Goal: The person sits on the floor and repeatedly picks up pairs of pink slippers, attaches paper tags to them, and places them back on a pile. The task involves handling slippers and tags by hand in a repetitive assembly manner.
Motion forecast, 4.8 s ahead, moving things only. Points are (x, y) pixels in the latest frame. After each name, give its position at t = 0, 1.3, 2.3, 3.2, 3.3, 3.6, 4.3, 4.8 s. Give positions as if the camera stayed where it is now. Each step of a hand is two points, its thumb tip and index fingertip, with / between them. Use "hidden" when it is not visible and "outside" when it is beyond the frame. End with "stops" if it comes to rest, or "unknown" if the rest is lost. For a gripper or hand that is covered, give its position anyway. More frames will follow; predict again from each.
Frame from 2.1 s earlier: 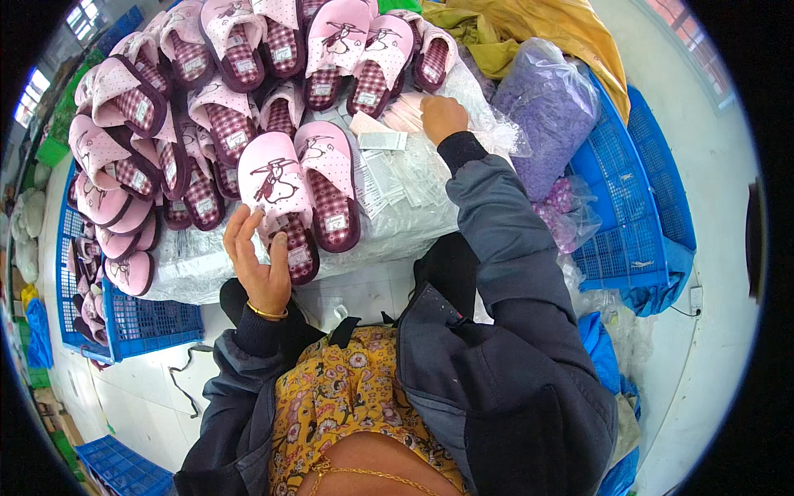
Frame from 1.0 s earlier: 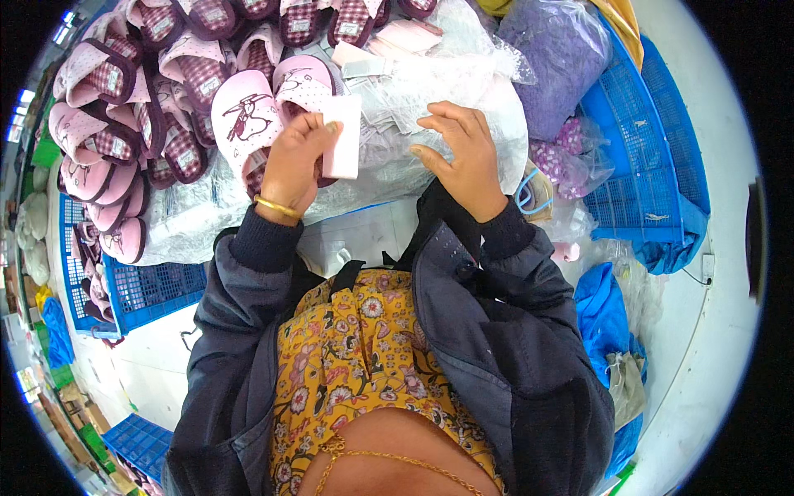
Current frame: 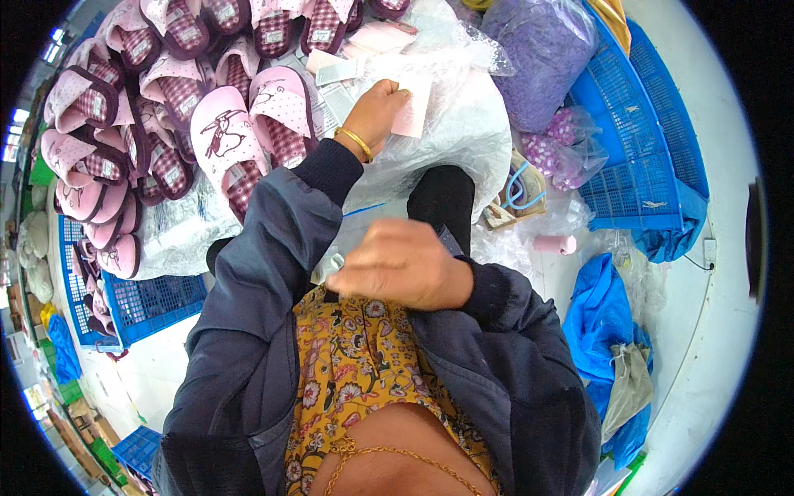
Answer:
pink paper tag: (413, 107) (407, 139) (379, 199) (391, 232) (387, 225) hidden hidden hidden
white tag with QR code: hidden hidden hidden hidden hidden (331, 132) (332, 143) (344, 163)
left hand: (409, 93)/(409, 99) (385, 123)/(387, 122) (389, 176)/(397, 187) (362, 181)/(360, 171) (348, 174)/(347, 161) (327, 173)/(323, 146) (323, 177)/(315, 141) (328, 193)/(319, 176)
right hand: (362, 271)/(341, 262) (410, 175)/(412, 164) (411, 198)/(416, 194) (388, 183)/(389, 173) (383, 178)/(384, 169) (350, 153)/(347, 136) (351, 174)/(356, 172) (381, 202)/(375, 195)

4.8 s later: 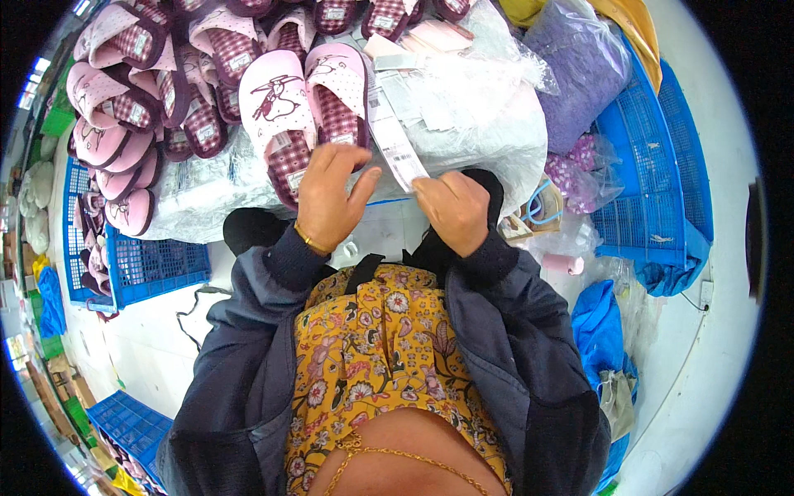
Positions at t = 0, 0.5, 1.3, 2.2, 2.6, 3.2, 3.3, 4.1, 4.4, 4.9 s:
white tag with QR code: (397, 149) (400, 164) (401, 150) (412, 204) (408, 207) (423, 191) (423, 192) (420, 203) (418, 226) (423, 199)
long white barcode label: hidden (408, 188) (411, 218) (396, 145) stops
left hand: (372, 175)/(366, 158) (395, 163)/(396, 176) (391, 180)/(398, 185) (415, 213)/(411, 198) (409, 190)/(409, 189) (411, 194)/(411, 187) (411, 195)/(411, 188) (414, 192)/(410, 191) (419, 151)/(417, 146) (397, 61)/(403, 52)
right hand: (424, 193)/(421, 185) (420, 210)/(424, 204) (418, 250)/(425, 224) (435, 216)/(442, 208) (456, 190)/(454, 176) (430, 205)/(441, 173) (430, 204)/(439, 175) (429, 209)/(432, 195) (434, 193)/(436, 176) (447, 190)/(448, 178)

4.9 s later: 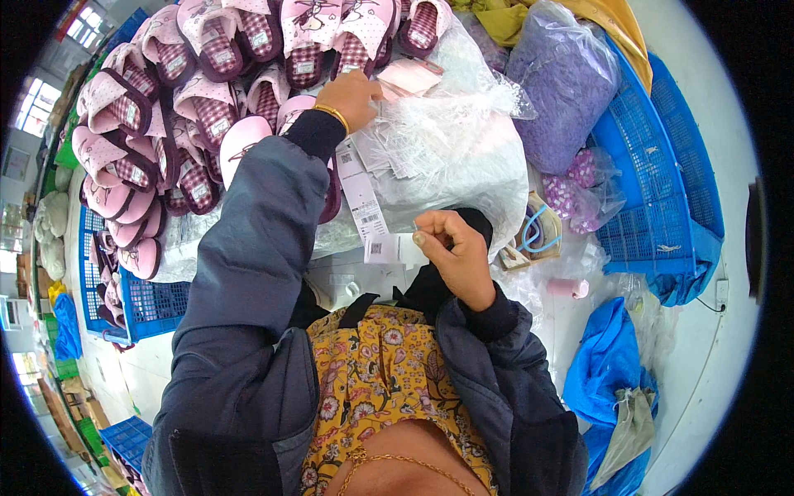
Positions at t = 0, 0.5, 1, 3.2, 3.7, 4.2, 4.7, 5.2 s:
pink slipper with plaid insole: (246, 143) (246, 143) (246, 143) (357, 160) (382, 156) (373, 147) stops
pink slipper with plaid insole: (299, 113) (299, 113) (299, 113) (400, 103) (423, 112) (430, 112) stops
white tag with QR code: (392, 248) (413, 208) (412, 218) hidden hidden hidden hidden hidden
small white paper tag: (376, 107) (398, 178) (402, 194) (417, 236) (405, 243) (389, 253) (364, 258) (340, 241)
left hand: (370, 107)/(377, 96) (388, 162)/(379, 152) (390, 195)/(384, 186) (352, 109)/(340, 105) (374, 141)/(384, 108) (279, 178)/(268, 184) (285, 185)/(277, 183) (330, 228)/(324, 222)
right hand: (418, 237)/(419, 224) (423, 203)/(435, 173) (415, 203)/(422, 182) (422, 243)/(426, 225) (419, 249)/(422, 230) (401, 257)/(403, 237) (377, 263)/(380, 229) (345, 231)/(352, 203)

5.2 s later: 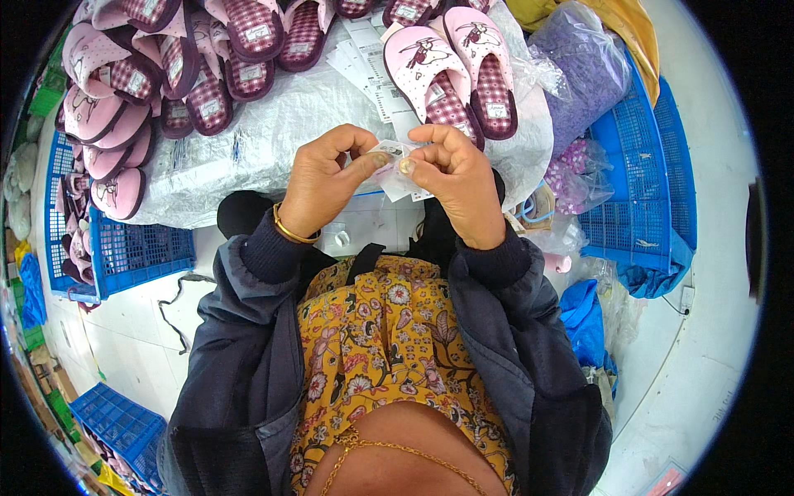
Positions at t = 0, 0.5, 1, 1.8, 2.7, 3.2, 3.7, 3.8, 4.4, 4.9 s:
pink slipper with plaid insole: (433, 87) (433, 87) (433, 87) (444, 115) (421, 110) (422, 111) (423, 111) (423, 111) (422, 111) (432, 102)
pink slipper with plaid insole: (484, 72) (484, 72) (484, 72) (484, 72) (477, 58) (477, 58) (475, 58) (476, 57) (481, 58) (480, 66)
pink paper tag: hidden hidden hidden (488, 202) (496, 182) (497, 183) (496, 183) (494, 183) (492, 176) (482, 169)
white tag with QR code: hidden hidden hidden (544, 179) (501, 157) (495, 150) (487, 150) (485, 151) (482, 155) (494, 158)
small white paper tag: (397, 176) (402, 188) (400, 208) (493, 143) (459, 145) (460, 146) (462, 147) (462, 144) (459, 133) (460, 102)
left hand: (382, 161)/(376, 154) (385, 182)/(385, 172) (393, 189)/(387, 185) (478, 78)/(492, 71) (448, 73)/(466, 73) (446, 77)/(465, 76) (451, 77)/(465, 76) (455, 79)/(465, 76) (458, 69)/(468, 64) (479, 56)/(483, 52)
right hand: (405, 166)/(411, 139) (412, 178)/(412, 164) (405, 199)/(407, 184) (497, 105)/(498, 100) (464, 96)/(476, 91) (465, 96)/(476, 94) (467, 95)/(476, 94) (463, 91)/(475, 92) (466, 86)/(473, 87) (488, 70)/(480, 66)

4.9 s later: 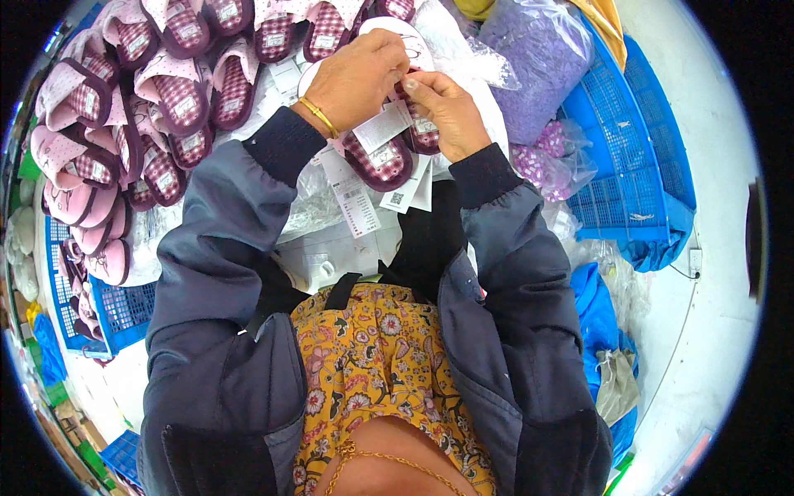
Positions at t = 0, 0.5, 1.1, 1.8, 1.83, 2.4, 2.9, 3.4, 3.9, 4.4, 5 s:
pink slipper with plaid insole: (362, 130) (360, 131) (357, 128) (355, 129) (356, 129) (361, 129) (360, 124) (367, 124) (371, 126) (371, 122) (388, 114)
pink paper tag: (422, 190) (416, 193) hidden hidden hidden hidden hidden hidden hidden (445, 136) (447, 149)
white tag with QR code: (404, 188) (390, 193) (390, 193) (390, 193) (390, 193) (390, 193) (390, 193) (409, 187) (429, 188) (452, 156) (434, 167)
small white paper tag: (383, 126) (378, 131) (387, 150) (387, 153) (388, 154) (389, 150) (390, 129) (386, 125) (385, 125) (394, 119) (386, 123)
left hand: (394, 72)/(398, 66) (361, 116)/(371, 101) (372, 125)/(380, 101) (372, 124)/(378, 106) (373, 123)/(378, 107) (370, 106)/(377, 100) (357, 83)/(356, 79) (357, 81)/(352, 77) (355, 83)/(351, 79) (361, 82)/(358, 79) (379, 76)/(385, 78)
right hand: (410, 83)/(403, 80) (394, 118)/(394, 102) (390, 126)/(389, 116) (395, 120)/(392, 106) (394, 120)/(392, 107) (392, 117)/(395, 106) (448, 170)/(450, 141) (424, 176)/(437, 161) (415, 179)/(425, 167) (468, 137)/(476, 119) (439, 166)/(450, 136)

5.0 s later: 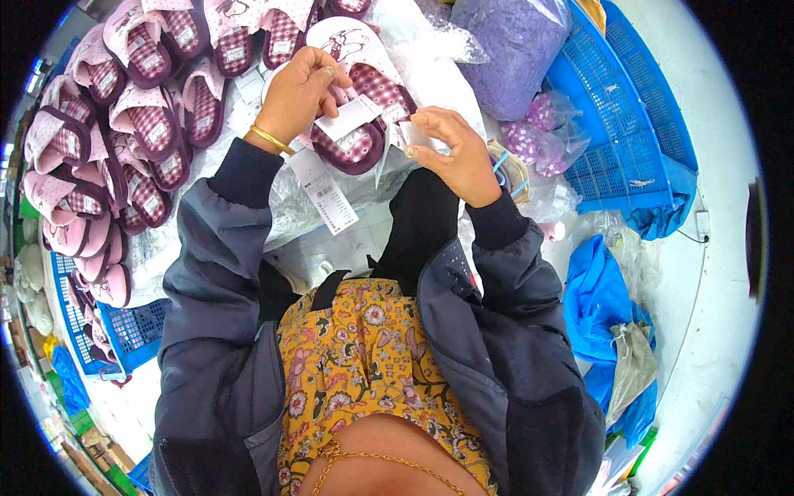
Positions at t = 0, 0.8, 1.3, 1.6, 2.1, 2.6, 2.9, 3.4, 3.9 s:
pink paper tag: (411, 134) (411, 163) (402, 131) (398, 123) (417, 162) (421, 161) (410, 165) (409, 156) (383, 147)
white tag with QR code: (385, 155) (418, 176) (385, 166) (383, 163) (407, 154) (410, 164) (409, 177) (404, 186) (407, 162)
small white paper tag: (349, 118) (354, 120) (358, 129) (359, 130) (359, 132) (360, 130) (359, 128) (361, 128) (352, 142)
left hand: (334, 72)/(341, 73) (356, 93)/(358, 93) (361, 108)/(365, 105) (363, 112)/(367, 109) (362, 111)/(366, 109) (361, 109)/(365, 107) (359, 101)/(361, 100) (359, 105)/(363, 104) (361, 109)/(369, 102)
right hand: (407, 153)/(416, 121) (413, 151)/(405, 129) (401, 126)/(399, 101) (402, 122)/(396, 98) (421, 127)/(403, 117) (425, 141)/(413, 129) (419, 153)/(409, 139) (414, 130)/(407, 117) (384, 117)/(385, 109)

